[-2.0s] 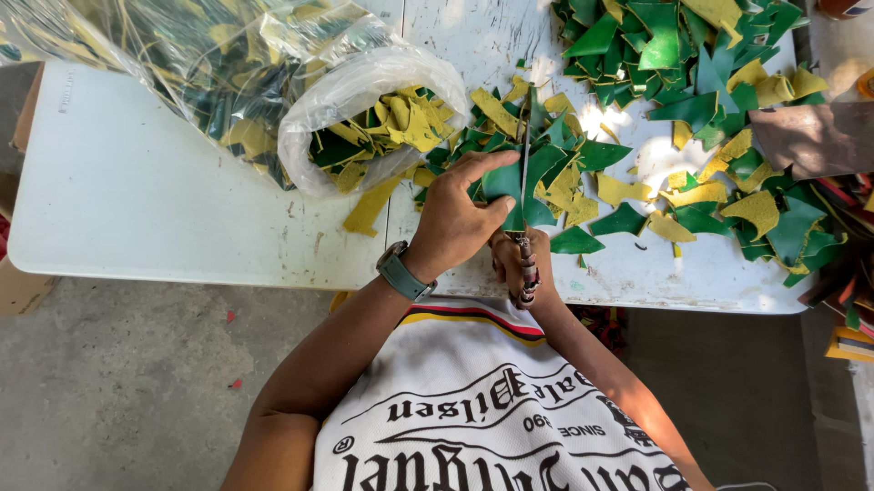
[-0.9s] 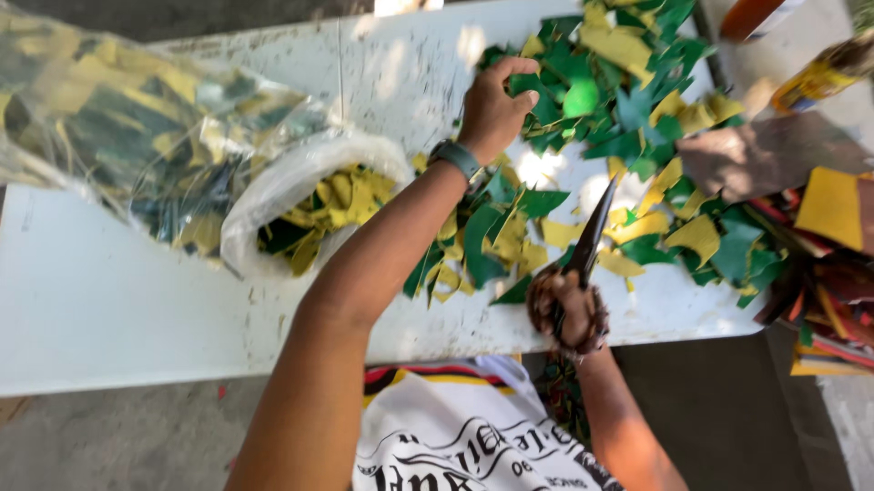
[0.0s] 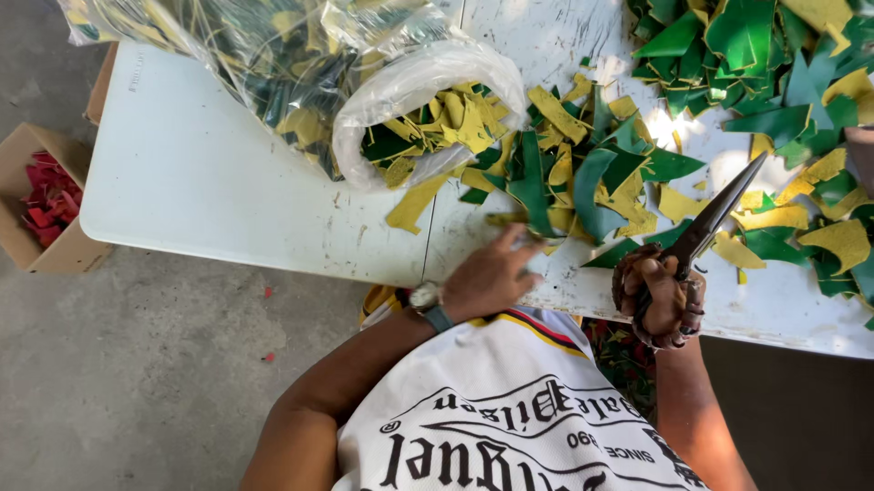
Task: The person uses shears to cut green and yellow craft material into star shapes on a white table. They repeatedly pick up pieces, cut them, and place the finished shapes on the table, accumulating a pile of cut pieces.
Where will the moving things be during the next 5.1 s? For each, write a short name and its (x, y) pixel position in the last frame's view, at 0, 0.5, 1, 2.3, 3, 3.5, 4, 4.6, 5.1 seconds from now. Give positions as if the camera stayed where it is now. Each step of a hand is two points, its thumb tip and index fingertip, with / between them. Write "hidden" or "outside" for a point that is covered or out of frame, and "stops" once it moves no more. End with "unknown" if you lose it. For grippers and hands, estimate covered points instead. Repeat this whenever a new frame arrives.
metal shears with wrapped handles: (687, 248) (694, 248) (679, 245) (611, 206) (585, 191) (553, 221) (550, 216) (558, 222) (563, 224)
long notched green piece with yellow back: (415, 202) (417, 199) (446, 203) (520, 173) (523, 147) (528, 106) (530, 116) (544, 161) (547, 190)
left hand: (531, 280)/(534, 241) (421, 229)/(405, 206) (425, 223)/(431, 207) (504, 194)/(507, 176) (522, 178)/(526, 134) (530, 144)/(540, 88) (535, 152)/(544, 97) (544, 195)/(556, 144) (547, 225)/(558, 182)
right hand: (652, 265)/(642, 279) (657, 262)/(650, 272) (642, 260)/(634, 273) (567, 234)/(571, 240) (554, 206)/(550, 239) (525, 235)/(523, 230) (527, 239)/(521, 246) (527, 226)/(526, 244) (532, 236)/(532, 242)

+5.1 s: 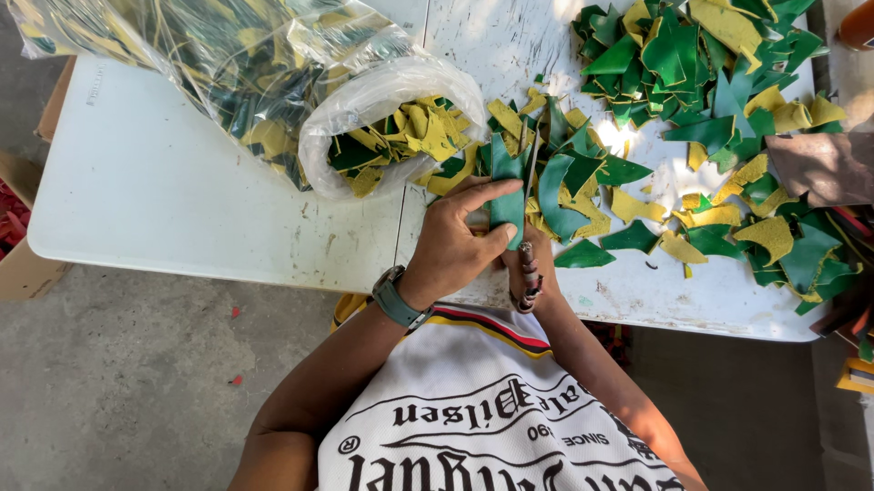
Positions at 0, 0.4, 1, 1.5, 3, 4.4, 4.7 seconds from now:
metal shears with wrapped handles: (526, 229) (535, 247) (528, 271) (586, 273) (631, 258) (526, 257) (527, 252)
long notched green piece with yellow back: (507, 194) (478, 203) (479, 241) (487, 246) (634, 73) stops
pointed green leather piece: hidden hidden hidden hidden (456, 214) (479, 159) (486, 172)
left hand: (508, 226)/(516, 186) (474, 215)/(498, 195) (472, 251)/(503, 244) (494, 242)/(509, 235) (434, 213)/(453, 186) (478, 177)/(464, 146) (477, 150)/(487, 106)
right hand: (497, 242)/(498, 247) (515, 258)/(509, 267) (520, 305)/(522, 314) (560, 296)/(564, 314) (601, 279)/(596, 290) (511, 276)/(508, 289) (514, 278)/(512, 295)

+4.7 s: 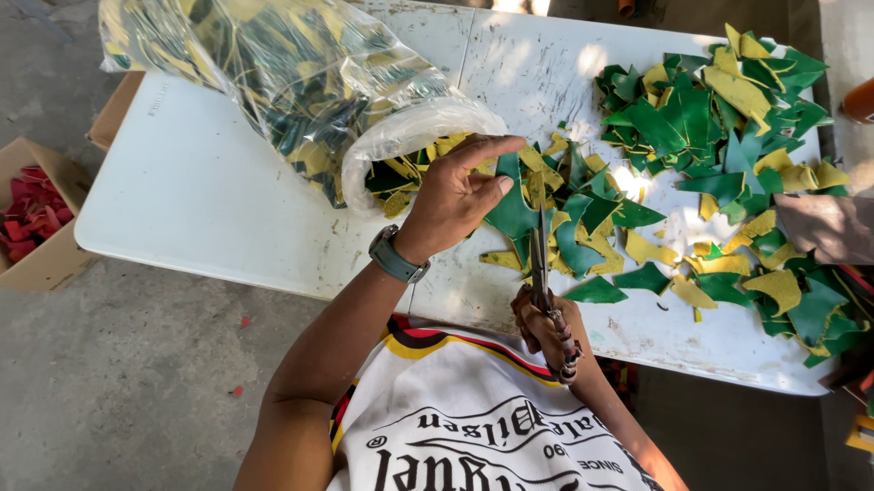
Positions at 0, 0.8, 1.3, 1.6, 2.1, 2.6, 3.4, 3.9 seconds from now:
metal shears with wrapped handles: (542, 284) (533, 266) (532, 265) (532, 264) (533, 262) (538, 265) stops
pointed green leather piece: (512, 205) (514, 181) (517, 181) (520, 194) (520, 195) (522, 206) (532, 234) (527, 247)
left hand: (505, 184)/(518, 146) (518, 196)/(523, 151) (521, 196)/(528, 152) (521, 210)/(531, 168) (523, 201)/(529, 162) (523, 205)/(533, 163) (533, 236)/(542, 198) (528, 253)/(533, 225)
right hand: (528, 308)/(525, 324) (523, 289)/(513, 278) (515, 283)/(509, 291) (514, 281)/(507, 283) (512, 278)/(504, 284) (518, 279)/(512, 285) (517, 269)/(516, 287) (515, 272)/(516, 291)

